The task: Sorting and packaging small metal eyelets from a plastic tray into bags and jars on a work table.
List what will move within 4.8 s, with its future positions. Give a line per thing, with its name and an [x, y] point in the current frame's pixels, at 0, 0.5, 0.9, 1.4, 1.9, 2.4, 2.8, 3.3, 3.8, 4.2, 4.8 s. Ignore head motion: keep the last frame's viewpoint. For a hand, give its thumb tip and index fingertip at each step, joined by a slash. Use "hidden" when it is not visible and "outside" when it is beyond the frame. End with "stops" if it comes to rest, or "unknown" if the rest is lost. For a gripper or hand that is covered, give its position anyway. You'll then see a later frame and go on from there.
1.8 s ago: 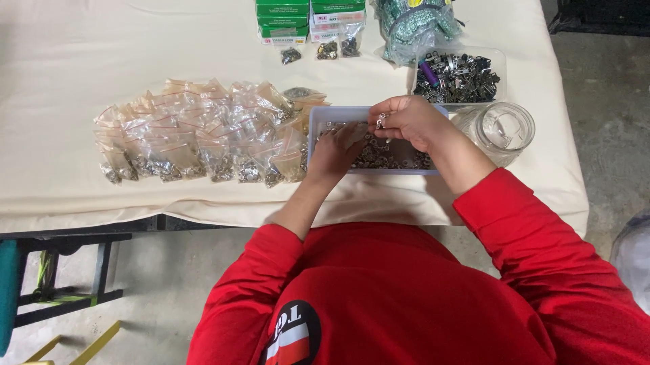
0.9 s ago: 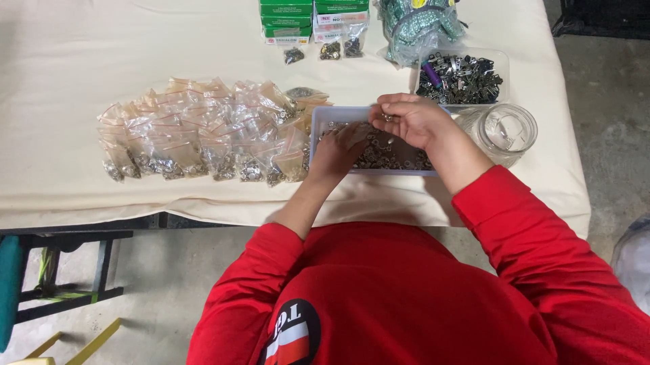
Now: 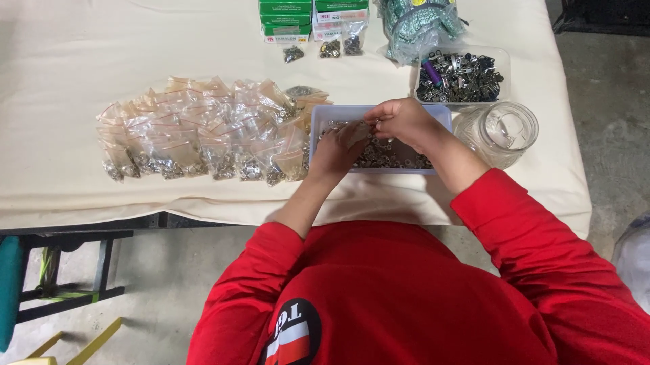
small clear zip bag: [356, 133] [355, 133] [355, 133] [356, 133] [355, 132] [360, 125] [363, 132] [352, 148] [359, 145] [360, 133] [337, 123]
left hand: [366, 140]/[361, 121] [365, 138]/[360, 121] [366, 141]/[360, 122] [365, 140]/[360, 121] [366, 138]/[364, 116] [371, 150]/[373, 122] [373, 154]/[379, 149] [344, 155]/[366, 137] [366, 144]/[362, 154] [366, 143]/[365, 132] [345, 132]/[339, 109]
right hand: [379, 126]/[366, 116] [386, 118]/[379, 107] [372, 128]/[364, 120] [391, 122]/[374, 110] [383, 120]/[360, 121] [371, 117]/[366, 116] [371, 122]/[367, 109] [362, 136]/[351, 137] [378, 127]/[369, 103] [377, 138]/[369, 127] [377, 161]/[353, 161]

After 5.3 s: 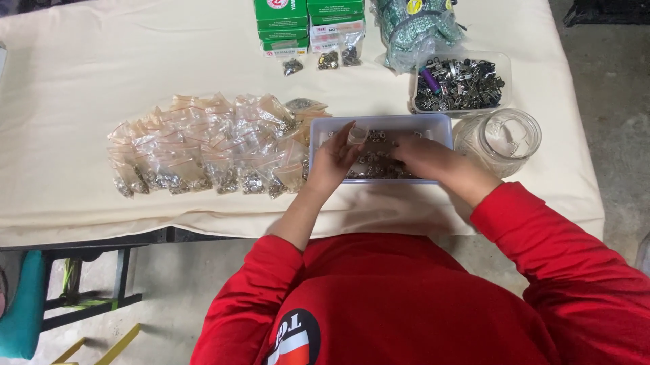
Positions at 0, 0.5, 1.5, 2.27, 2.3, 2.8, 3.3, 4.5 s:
small clear zip bag: [354, 139] [360, 142] [366, 147] stops
handful of metal eyelets: hidden [403, 144] [399, 135] [386, 131] [386, 131] [388, 130] [375, 140] [384, 133]
left hand: [363, 150]/[356, 126] [365, 153]/[359, 129] [367, 157]/[364, 133] stops
right hand: [402, 163]/[394, 158] [408, 142]/[399, 133] [401, 132]/[395, 122] [390, 133]/[380, 123] [389, 134]/[379, 123] [389, 128]/[379, 118] [382, 138]/[370, 133] [387, 132]/[379, 122]

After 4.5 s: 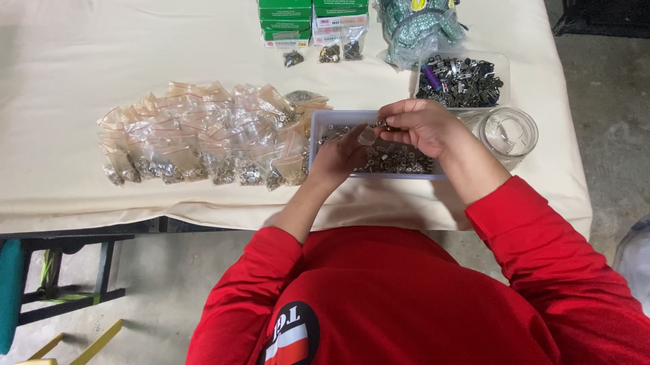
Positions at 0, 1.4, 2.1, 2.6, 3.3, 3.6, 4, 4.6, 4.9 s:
small clear zip bag: [364, 139] [364, 139] [369, 133] [352, 159] [75, 174] [86, 159] [114, 150] stops
left hand: [367, 151]/[366, 126] [366, 151]/[368, 125] [364, 154]/[366, 144] [362, 158]/[371, 149] [84, 186]/[74, 175] [77, 176]/[58, 170] [88, 153]/[73, 169] [95, 155]/[77, 174] [77, 168]/[70, 180]
right hand: [388, 123]/[381, 114] [383, 123]/[366, 118] [371, 118]/[367, 116] [364, 157]/[362, 152] [468, 167]/[463, 157] [473, 174]/[467, 164] [501, 152]/[499, 137] [472, 161]/[476, 145] [495, 135]/[489, 140]

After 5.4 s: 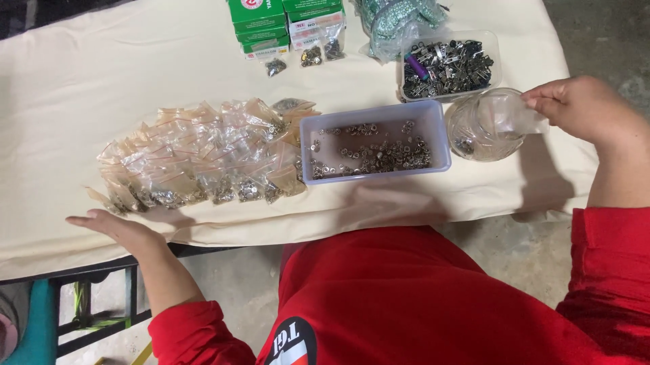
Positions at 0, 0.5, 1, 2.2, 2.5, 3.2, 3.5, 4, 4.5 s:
small clear zip bag: [519, 115] [457, 110] [366, 184] [359, 224] [354, 228] [320, 128] [324, 125] [327, 128] [330, 128]
left hand: [87, 213]/[68, 222] [350, 188]/[347, 148] [358, 181]/[367, 164] [365, 243]/[373, 225] [372, 252]/[381, 218] [330, 142]/[319, 114] [336, 132]/[319, 111] [343, 138]/[324, 113] [342, 138]/[323, 114]
right hand: [536, 103]/[528, 103] [497, 107]/[480, 112] [392, 184]/[380, 189] [369, 237]/[351, 231] [369, 236]/[359, 238] [394, 159]/[417, 172] [377, 154]/[403, 172] [382, 148]/[375, 145] [381, 151]/[382, 144]

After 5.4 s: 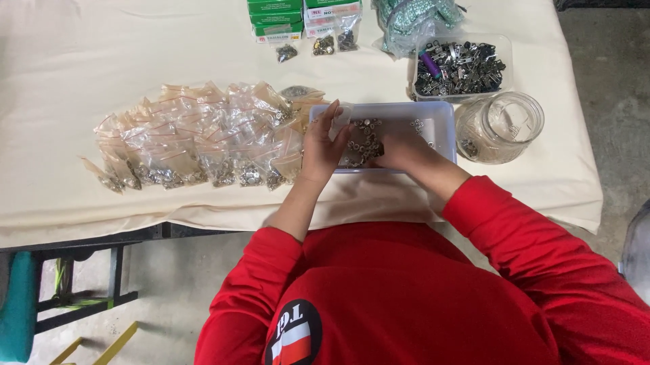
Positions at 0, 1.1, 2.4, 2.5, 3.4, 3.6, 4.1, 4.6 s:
small clear zip bag: [339, 120] [340, 117] [360, 128] stops
handful of metal eyelets: hidden [393, 132] [382, 120] [381, 120] [381, 123] [392, 115] [383, 120] [389, 116]
left hand: [351, 128]/[337, 103] [350, 125]/[336, 102] [370, 138]/[364, 114] stops
right hand: [353, 157]/[374, 139] [396, 127]/[391, 121] [385, 122]/[373, 114] [385, 121]/[373, 113] [384, 120]/[373, 111] [389, 111]/[378, 104] [381, 119]/[370, 109] [392, 123]/[378, 109]

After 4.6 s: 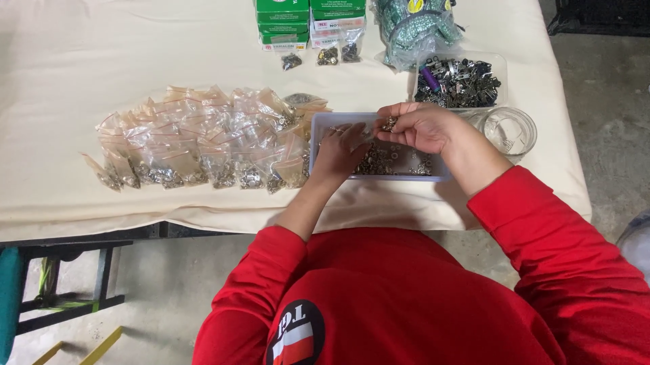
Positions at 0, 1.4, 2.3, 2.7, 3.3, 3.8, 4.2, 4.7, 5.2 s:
handful of metal eyelets: [389, 124] [387, 124] [376, 129] [383, 124] [386, 127] [377, 127] [377, 126] [381, 126] [389, 126]
right hand: [392, 131]/[379, 116] [389, 126]/[377, 113] [381, 129]/[371, 118] [387, 127]/[378, 115] [381, 122]/[374, 115] [380, 129]/[368, 119] [380, 126]/[370, 117] [382, 125]/[374, 114] [387, 122]/[376, 112]

